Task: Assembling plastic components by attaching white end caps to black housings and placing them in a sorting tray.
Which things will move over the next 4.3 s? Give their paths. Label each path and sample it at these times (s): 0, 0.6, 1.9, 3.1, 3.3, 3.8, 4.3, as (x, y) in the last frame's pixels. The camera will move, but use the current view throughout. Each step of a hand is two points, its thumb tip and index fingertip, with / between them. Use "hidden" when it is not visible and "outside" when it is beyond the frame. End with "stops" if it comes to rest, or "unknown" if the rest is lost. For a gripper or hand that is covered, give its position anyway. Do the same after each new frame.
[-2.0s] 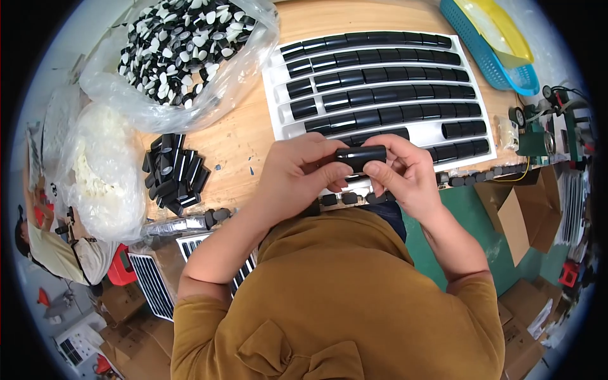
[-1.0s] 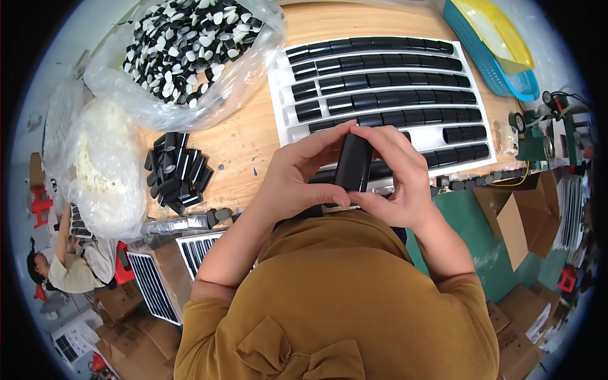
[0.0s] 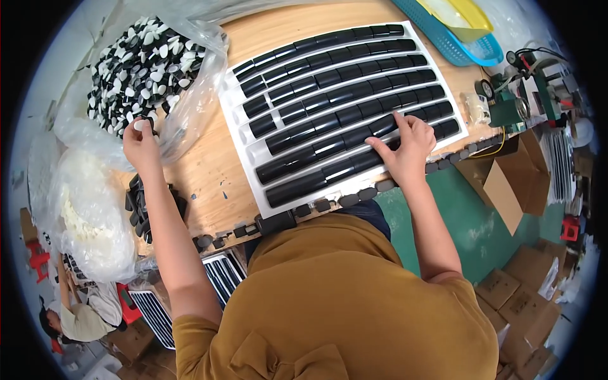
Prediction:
black plastic housing: (418, 115) (417, 117) (313, 144) (302, 177) (299, 181) (298, 183) (294, 174)
white and black end cap: (142, 125) (257, 132) (305, 162) (313, 200) (310, 204) (311, 205) (306, 192)
left hand: (147, 122)/(143, 118) (252, 138)/(258, 127) (305, 169)/(301, 144) (314, 220)/(297, 145) (315, 224)/(294, 144) (317, 219)/(293, 144) (291, 175)/(287, 147)
right hand: (373, 139)/(399, 114) (414, 124)/(428, 116) (328, 144)/(326, 118) (315, 216)/(308, 139) (318, 223)/(305, 141) (321, 225)/(301, 141) (312, 206)/(297, 137)

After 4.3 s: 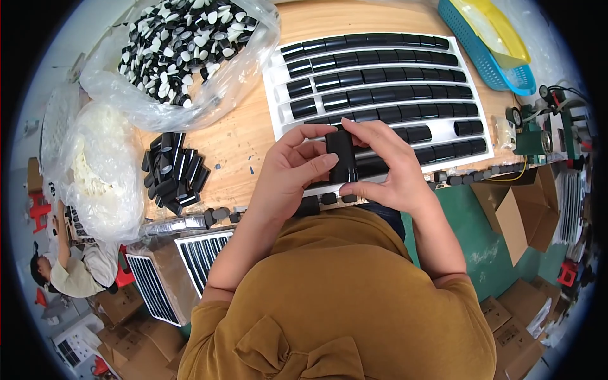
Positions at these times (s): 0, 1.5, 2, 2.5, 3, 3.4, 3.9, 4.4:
black plastic housing: (341, 156) (331, 129) (341, 139) (345, 141) (339, 153) (311, 188) (313, 176) (454, 128)
white and black end cap: (344, 178) (319, 145) (321, 145) (323, 147) (318, 154) (292, 193) hidden hidden
left hand: (332, 158)/(331, 131) (313, 149)/(314, 134) (318, 152)/(319, 131) (320, 155)/(324, 133) (311, 151)/(319, 140) (258, 112)/(322, 117) (283, 105)/(306, 107) (210, 82)/(199, 84)
right hand: (346, 193)/(345, 123) (330, 154)/(345, 109) (355, 143)/(349, 124) (357, 147)/(352, 124) (349, 158)/(341, 147) (324, 192)/(314, 179) (328, 178)/(318, 164) (457, 129)/(466, 131)

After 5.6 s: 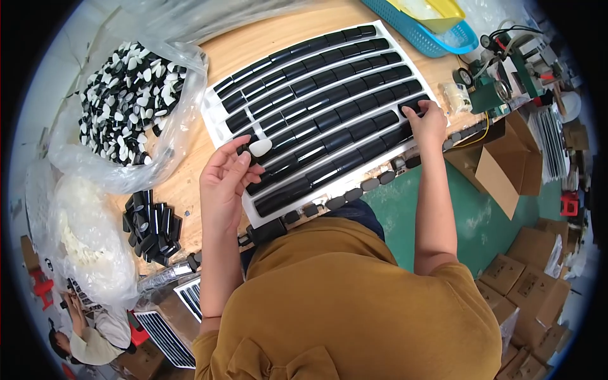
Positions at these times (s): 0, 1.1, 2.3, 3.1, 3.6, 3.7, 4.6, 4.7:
black plastic housing: (410, 109) (301, 156) (270, 205) (283, 150) (418, 104) (414, 113) hidden hidden
white and black end cap: (257, 149) (282, 165) (258, 213) (276, 151) hidden hidden hidden hidden
left hand: (244, 156)/(244, 140) (276, 175)/(274, 154) (220, 154)/(270, 151) (169, 134)/(169, 130) (163, 148)/(162, 149) (166, 148)/(164, 149) (163, 153)/(162, 148) (161, 153)/(159, 147)
right hand: (407, 108)/(422, 104) (316, 155)/(315, 139) (286, 201)/(281, 197) (305, 152)/(298, 138) (424, 106)/(430, 101) (422, 111)/(431, 107) (418, 109)/(418, 100) (425, 102)/(428, 95)

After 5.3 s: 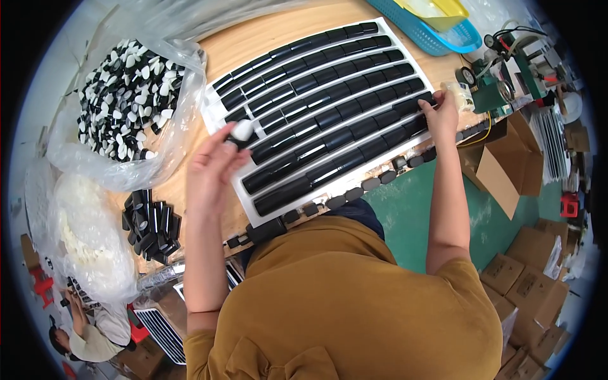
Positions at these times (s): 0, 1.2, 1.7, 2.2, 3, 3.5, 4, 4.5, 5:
black plastic housing: (427, 100) (304, 159) (274, 206) (376, 94) (417, 98) hidden hidden hidden hidden
white and black end cap: (240, 134) (286, 169) (259, 218) hidden hidden hidden hidden hidden hidden
white and black end cap: hidden hidden hidden hidden hidden hidden (152, 148) (226, 172) (238, 169)
left hand: (230, 145)/(228, 127) (283, 176)/(287, 156) (211, 153)/(300, 165) (184, 146)/(215, 134) (159, 177)/(174, 169) (130, 165)/(130, 160) (148, 152)/(144, 147) (220, 174)/(223, 164) (227, 183)/(223, 168)
right hand: (423, 99)/(439, 94) (311, 162)/(307, 152) (282, 209)/(278, 203) (380, 104)/(387, 91) (402, 92)/(411, 83) (280, 151)/(270, 140) (281, 150)/(272, 138) (280, 150)/(270, 138) (266, 159)/(263, 151)

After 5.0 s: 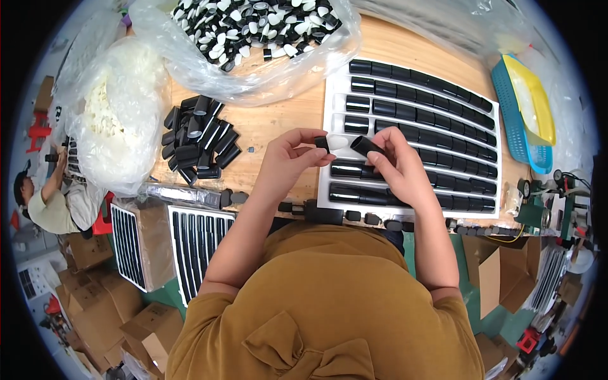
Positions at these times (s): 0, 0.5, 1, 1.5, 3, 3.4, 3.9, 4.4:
black plastic housing: (368, 147) (356, 160) (347, 170) (337, 186) (351, 146) stops
black plastic housing: (388, 149) (388, 149) (388, 149) (388, 149) (388, 149) (392, 154) (380, 165) (378, 170)
white and black end cap: (330, 143) (334, 160) (327, 169) (318, 190) (338, 145) (338, 145) hidden hidden
white and black end cap: hidden hidden hidden hidden (286, 50) (304, 95) (358, 162) (355, 168)
left hand: (323, 151)/(324, 135) (334, 170)/(336, 149) (300, 124)/(339, 133) (295, 121)/(354, 157) (291, 60)/(277, 53) (313, 110)/(303, 90) (358, 178)/(362, 146) (355, 178)/(359, 154)
right hand: (371, 155)/(371, 147) (363, 165)/(358, 155) (356, 172)/(347, 161) (340, 190)/(332, 182) (393, 157)/(395, 143) (395, 158)/(399, 143) (382, 170)/(379, 156) (381, 174)/(376, 164)

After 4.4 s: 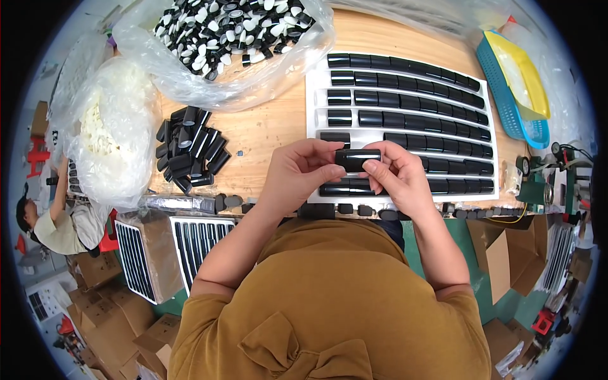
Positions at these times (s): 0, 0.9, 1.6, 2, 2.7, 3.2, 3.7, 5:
black plastic housing: (362, 160) (333, 187) (366, 140) (365, 141) (365, 141) (365, 141) (365, 141) hidden
black plastic housing: (395, 140) (395, 140) (395, 140) (395, 140) (395, 140) (395, 140) (403, 142) (355, 172)
white and black end cap: (339, 161) (313, 192) (352, 139) hidden hidden hidden hidden hidden
white and black end cap: hidden hidden hidden hidden (240, 76) (173, 59) (335, 140) (332, 174)
left hand: (339, 170)/(342, 146) (288, 123)/(350, 158) (250, 96)/(267, 97) (231, 71)/(233, 67) (242, 84)/(234, 78) (178, 55)/(175, 55) (332, 147)/(341, 133) (336, 185)/(351, 149)
right hand: (366, 164)/(361, 154) (336, 186)/(330, 182) (374, 141)/(385, 135) (403, 147)/(406, 133) (404, 148)/(405, 134) (404, 148)/(402, 132) (404, 149)/(406, 136) (362, 179)/(355, 164)

